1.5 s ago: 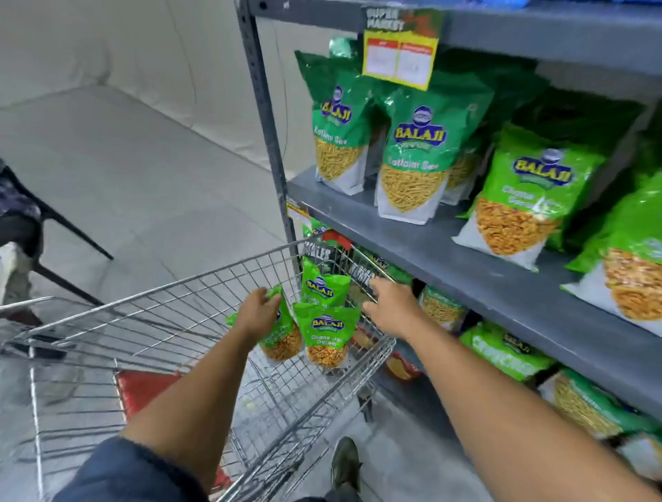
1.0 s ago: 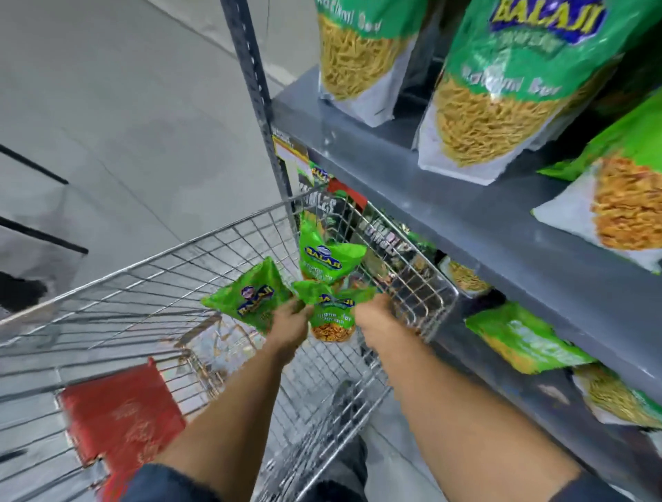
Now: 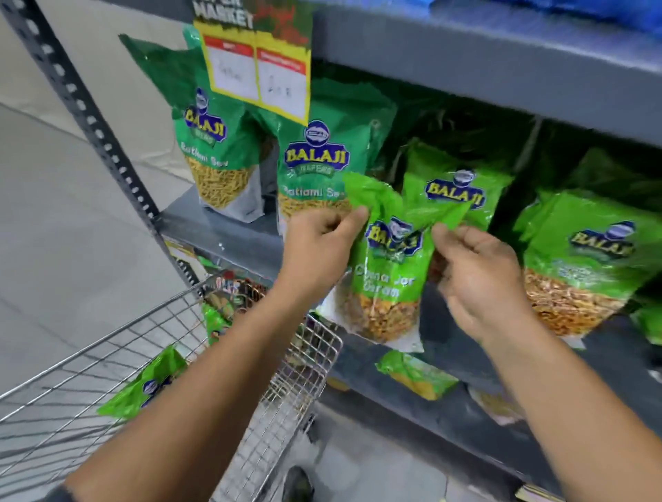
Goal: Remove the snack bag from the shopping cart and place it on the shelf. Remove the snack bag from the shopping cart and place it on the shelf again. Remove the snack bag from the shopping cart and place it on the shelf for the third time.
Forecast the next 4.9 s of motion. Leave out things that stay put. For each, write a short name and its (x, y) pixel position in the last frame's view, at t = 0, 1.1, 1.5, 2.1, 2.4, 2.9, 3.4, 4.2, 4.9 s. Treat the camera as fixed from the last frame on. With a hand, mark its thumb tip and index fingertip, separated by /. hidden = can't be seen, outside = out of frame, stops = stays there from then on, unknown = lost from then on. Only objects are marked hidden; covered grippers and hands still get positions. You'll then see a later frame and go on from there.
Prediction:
light green Chana Jor Garam snack bag: (388, 267) (415, 251) stops
light green Chana Jor Garam snack bag: (148, 385) (148, 385) (148, 385) (192, 385) (273, 362) (643, 366) (660, 353) hidden hidden
light green Chana Jor Garam snack bag: (216, 321) (216, 321) (216, 321) (216, 321) (216, 321) (216, 321) (216, 321) (216, 321) (235, 339)
left hand: (364, 207)/(340, 247) (154, 408)/(157, 425) (134, 425)/(139, 412) (168, 379)/(169, 409) (246, 336)/(237, 367) (604, 293)/(572, 338) (625, 307)/(593, 340) (175, 355)/(176, 367) (218, 336)/(224, 341)
right hand: (428, 229)/(432, 246) (247, 338)/(243, 328) (195, 378)/(197, 364) (205, 368)/(212, 373) (295, 345)/(290, 352) outside outside (262, 356)/(260, 346) (251, 330)/(252, 332)

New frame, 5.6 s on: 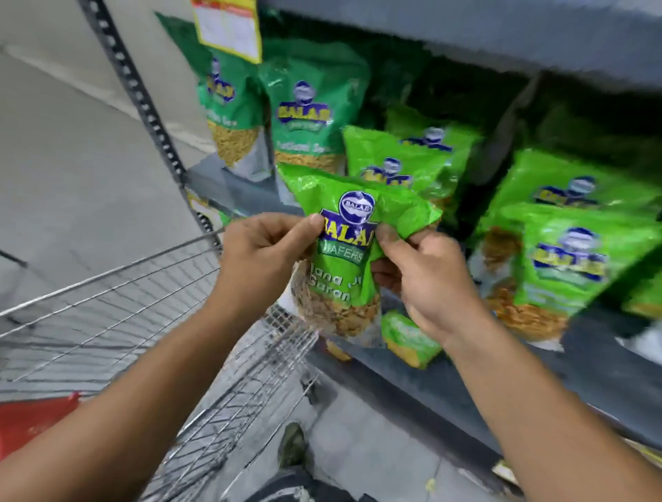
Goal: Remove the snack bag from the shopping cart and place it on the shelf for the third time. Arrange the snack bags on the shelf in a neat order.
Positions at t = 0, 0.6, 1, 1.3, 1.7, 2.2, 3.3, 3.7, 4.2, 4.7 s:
light green Chana Jor Garam snack bag: (559, 274) (559, 274) (559, 274) (559, 274) (559, 274) (559, 274) (559, 274) (567, 283) stops
light green Chana Jor Garam snack bag: (344, 256) outside outside outside outside outside outside stops
left hand: (319, 216)/(330, 231) outside outside outside outside outside (524, 352)/(478, 277) (509, 336)/(504, 304) (515, 338)/(503, 297) (513, 341)/(509, 298)
right hand: (376, 229)/(374, 246) outside outside outside outside outside outside outside (583, 145)/(582, 155) (657, 254)/(656, 218)

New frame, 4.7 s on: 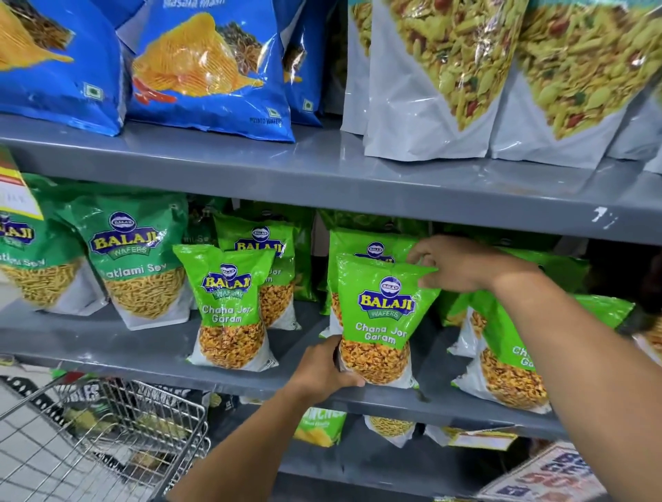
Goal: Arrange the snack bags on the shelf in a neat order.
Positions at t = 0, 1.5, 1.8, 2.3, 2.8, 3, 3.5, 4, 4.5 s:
light green Chana Jor Garam snack bag: (381, 321) (360, 311) (360, 311) (360, 311) (360, 311) (360, 311) (360, 311) (367, 317) (369, 316)
left hand: (368, 387)/(356, 348) (213, 359)/(175, 335) (239, 364)/(204, 321) (205, 329)/(212, 311) (225, 372)/(219, 321) (224, 371)/(221, 320) (298, 418)/(279, 358) (360, 383)/(351, 349) (368, 381)/(341, 335)
right hand: (414, 286)/(407, 262) (303, 366)/(317, 341) (298, 375)/(303, 348) (225, 349)/(249, 307) (258, 251)/(268, 271) (224, 246)/(234, 224) (349, 275)/(385, 248) (409, 273)/(411, 266) (393, 266)/(391, 242)

